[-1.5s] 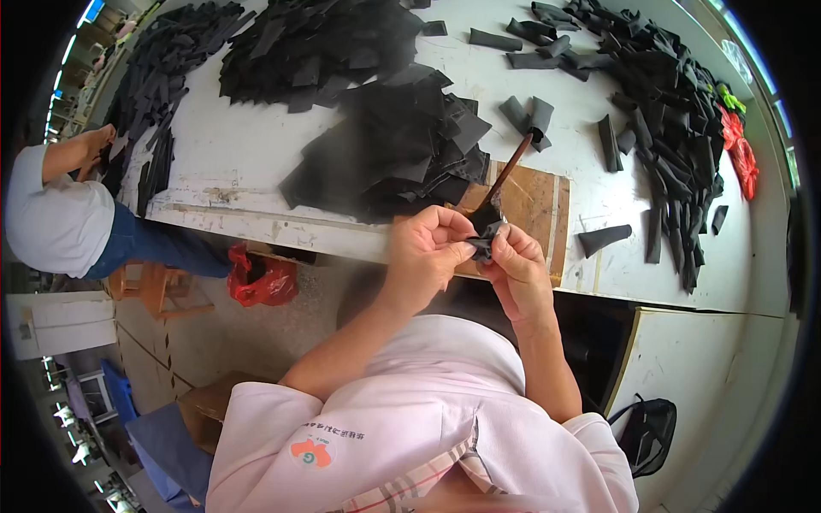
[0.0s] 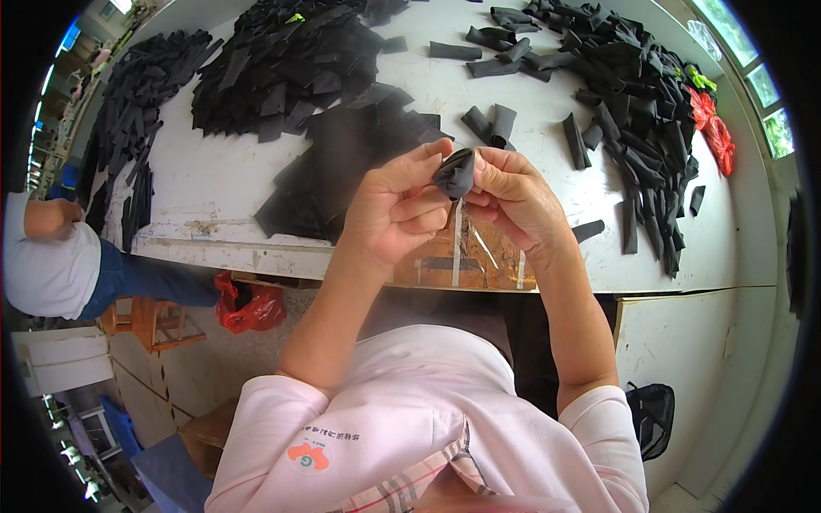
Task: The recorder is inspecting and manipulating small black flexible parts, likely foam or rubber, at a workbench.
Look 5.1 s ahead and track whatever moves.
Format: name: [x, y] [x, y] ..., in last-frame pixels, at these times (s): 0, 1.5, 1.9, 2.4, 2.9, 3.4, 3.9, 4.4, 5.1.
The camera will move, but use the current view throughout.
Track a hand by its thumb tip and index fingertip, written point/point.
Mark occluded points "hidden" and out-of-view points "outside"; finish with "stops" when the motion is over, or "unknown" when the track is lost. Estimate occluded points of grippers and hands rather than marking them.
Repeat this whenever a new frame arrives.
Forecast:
black fabric sleeve: [454, 173] [470, 181] [467, 185] [454, 173] [478, 183] [448, 182] hidden hidden hidden
black fabric sleeve: hidden hidden hidden hidden hidden hidden hidden [367, 184] [437, 245]
left hand: [423, 153]/[458, 141] [451, 180]/[452, 149] [450, 185]/[442, 153] [448, 178]/[453, 165] [471, 174]/[477, 156] [410, 155]/[425, 149] [434, 146]/[428, 147] [343, 130]/[351, 126] [397, 279]/[403, 252]
right hand: [474, 148]/[474, 178] [462, 154]/[460, 179] [466, 176]/[461, 194] [453, 211]/[474, 210] [454, 206]/[470, 209] [452, 215]/[478, 216] [554, 158]/[523, 179] [438, 251]/[442, 243] [450, 234]/[433, 248]

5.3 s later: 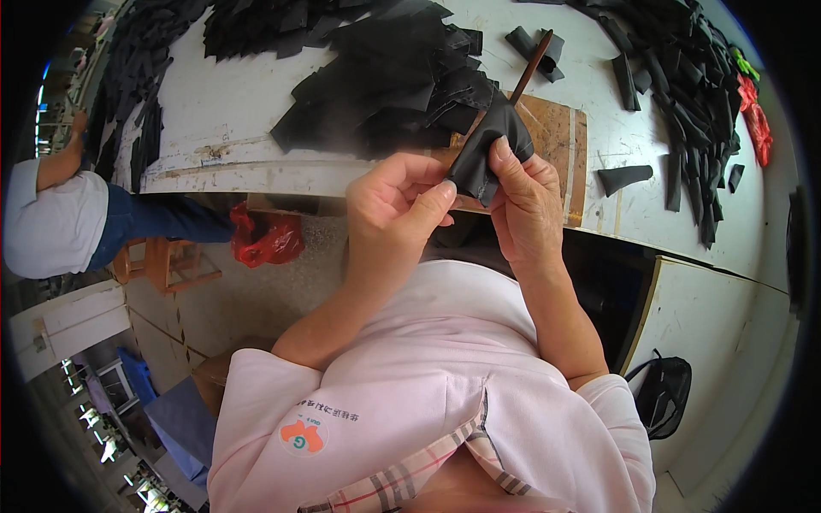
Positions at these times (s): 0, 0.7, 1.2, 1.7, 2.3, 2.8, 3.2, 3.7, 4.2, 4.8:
black fabric sleeve: [488, 151] [463, 141] [459, 143] [491, 205] [539, 71] [510, 85] [530, 86] [498, 54] [532, 94] [505, 83]
left hand: [449, 188]/[453, 171] [455, 182]/[451, 175] [460, 187]/[462, 154] [471, 225]/[508, 171] [501, 45]/[507, 15] [487, 83]/[507, 72] [522, 71]/[529, 59] [472, 37]/[482, 26] [548, 108]/[546, 101] [461, 32]/[480, 36]
right hand: [505, 141]/[485, 161] [479, 185]/[493, 183] [481, 173]/[483, 170] [512, 165]/[504, 174] [575, 46]/[569, 74] [521, 79]/[516, 103] [523, 94]/[527, 83] [510, 102]/[530, 99] [507, 132]/[511, 143] [514, 114]/[524, 123]

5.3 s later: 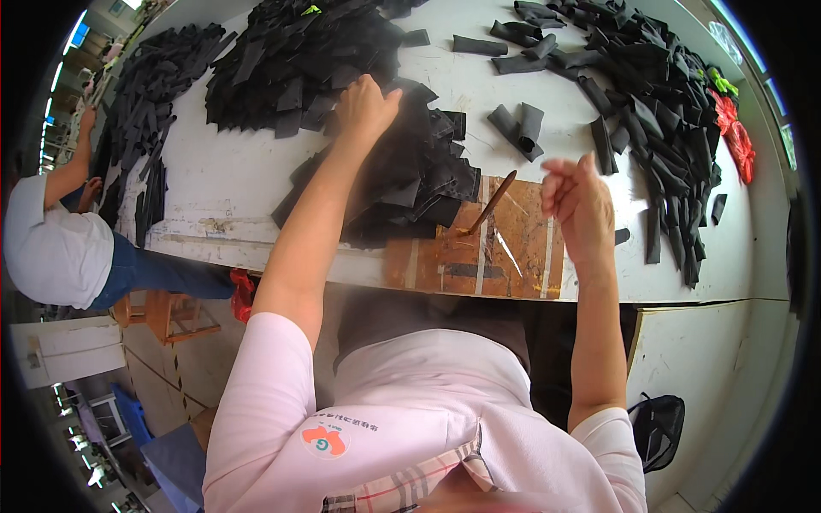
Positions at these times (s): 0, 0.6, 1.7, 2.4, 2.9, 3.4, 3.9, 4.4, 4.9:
black fabric sleeve: hidden hidden [469, 287] [484, 243] [462, 230] [452, 316] [474, 243] [487, 181] [490, 183]
left hand: [395, 93]/[368, 80] [385, 96]/[376, 94] [426, 250]/[449, 240] [465, 262]/[465, 257] [457, 260]/[457, 242] [429, 339]/[476, 281] [469, 245]/[462, 235] [459, 169]/[485, 155] [471, 172]/[476, 140]
right hand: [592, 155]/[545, 170] [532, 222]/[503, 251] [481, 287]/[478, 276] [465, 274]/[480, 250] [473, 266]/[472, 266] [480, 281]/[473, 287] [482, 245]/[493, 245] [504, 158]/[500, 193] [501, 152]/[496, 182]

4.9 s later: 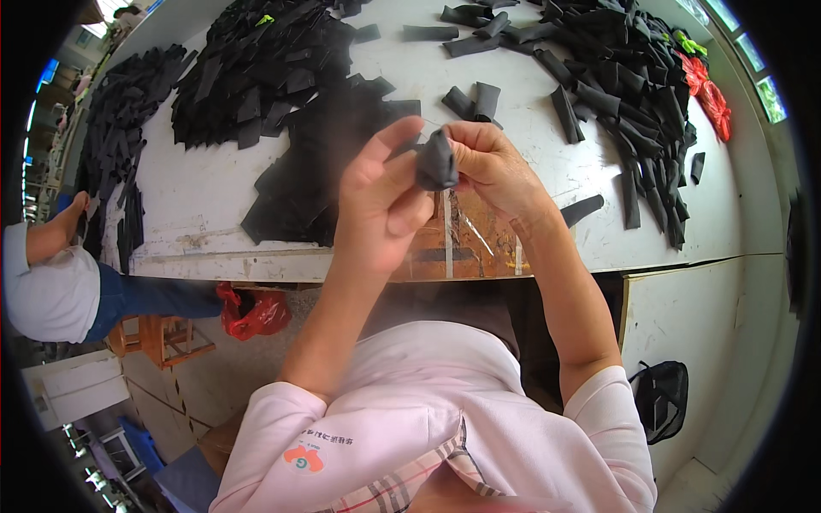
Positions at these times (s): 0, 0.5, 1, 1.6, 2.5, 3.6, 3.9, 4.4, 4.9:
black fabric sleeve: [436, 162] [439, 170] [435, 167] [459, 162] [424, 169] hidden hidden hidden hidden
black fabric sleeve: hidden hidden hidden hidden hidden [376, 204] [381, 242] [412, 303] [404, 290]
left hand: [412, 152]/[419, 121] [419, 157]/[405, 116] [419, 186]/[416, 172] [477, 185]/[475, 169] [377, 149]/[395, 142] [316, 234]/[329, 226] [338, 270]/[349, 261] [398, 276]/[404, 267] [387, 273]/[386, 270]
right hand: [444, 129]/[444, 160] [437, 150]/[445, 183] [440, 196]/[462, 198] [443, 199]/[446, 207] [432, 208]/[449, 211] [405, 210]/[367, 241] [396, 241]/[395, 245] [404, 297]/[407, 272] [406, 303]/[408, 276]

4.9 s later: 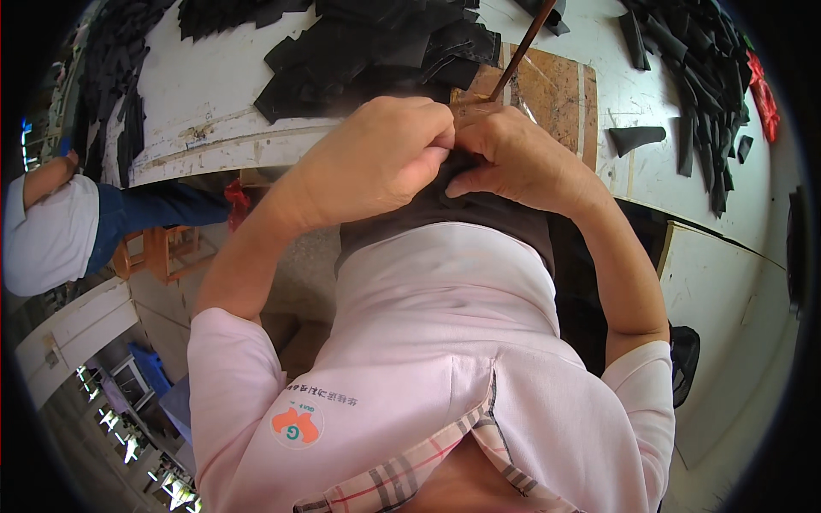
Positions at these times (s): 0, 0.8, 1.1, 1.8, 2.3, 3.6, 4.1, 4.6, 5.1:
black fabric sleeve: [457, 173] [476, 90] [468, 103] [516, 91] [521, 16] [513, 41] [514, 33] [541, 38] [508, 37]
left hand: [441, 146]/[440, 144] [458, 121]/[446, 99] [445, 115]/[445, 106] [506, 81]/[508, 61] outside [504, 20]/outside [493, 29]/[496, 21] [573, 42]/[565, 29] outside
right hand: [455, 191]/[460, 160] [479, 133]/[486, 127] [481, 114]/[481, 132] [546, 70]/[546, 86] [546, 3]/[541, 34] [528, 28]/[517, 57] [512, 75]/[534, 81] [511, 84]/[512, 96] [502, 82]/[522, 87]

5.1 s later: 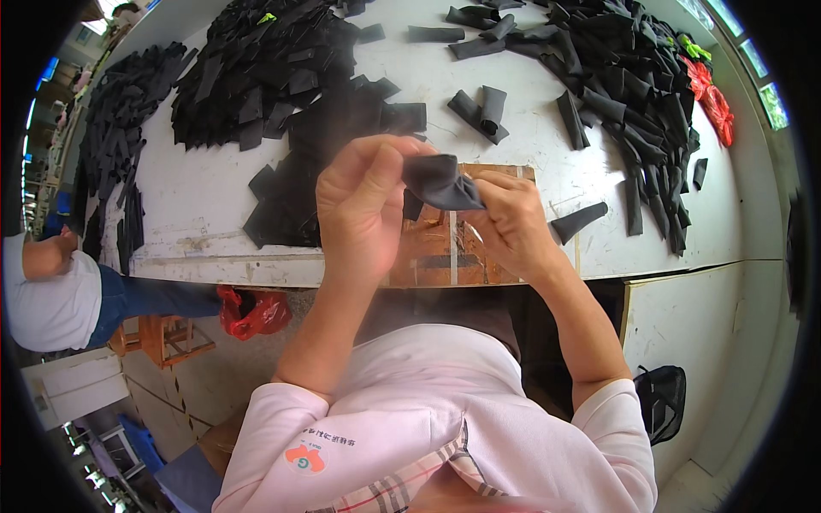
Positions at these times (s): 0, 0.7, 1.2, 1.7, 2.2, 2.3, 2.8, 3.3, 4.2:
black fabric sleeve: hidden hidden [389, 230] [411, 246] [420, 245] [421, 247] [426, 247] [406, 245] [407, 241]
left hand: [381, 152]/[408, 150] [416, 107]/[410, 108] [334, 254]/[337, 245] [378, 262]/[382, 251] [399, 261]/[409, 259] [400, 263]/[412, 256] [406, 262]/[413, 251] [391, 251]/[394, 248] [380, 256]/[373, 230]
right hand: [443, 212]/[461, 212] [535, 178]/[497, 202] [416, 221]/[402, 247] [434, 260]/[433, 250] [444, 260]/[438, 245] [445, 259]/[440, 246] [443, 259]/[440, 253] [421, 287]/[432, 258] [413, 268]/[410, 279]

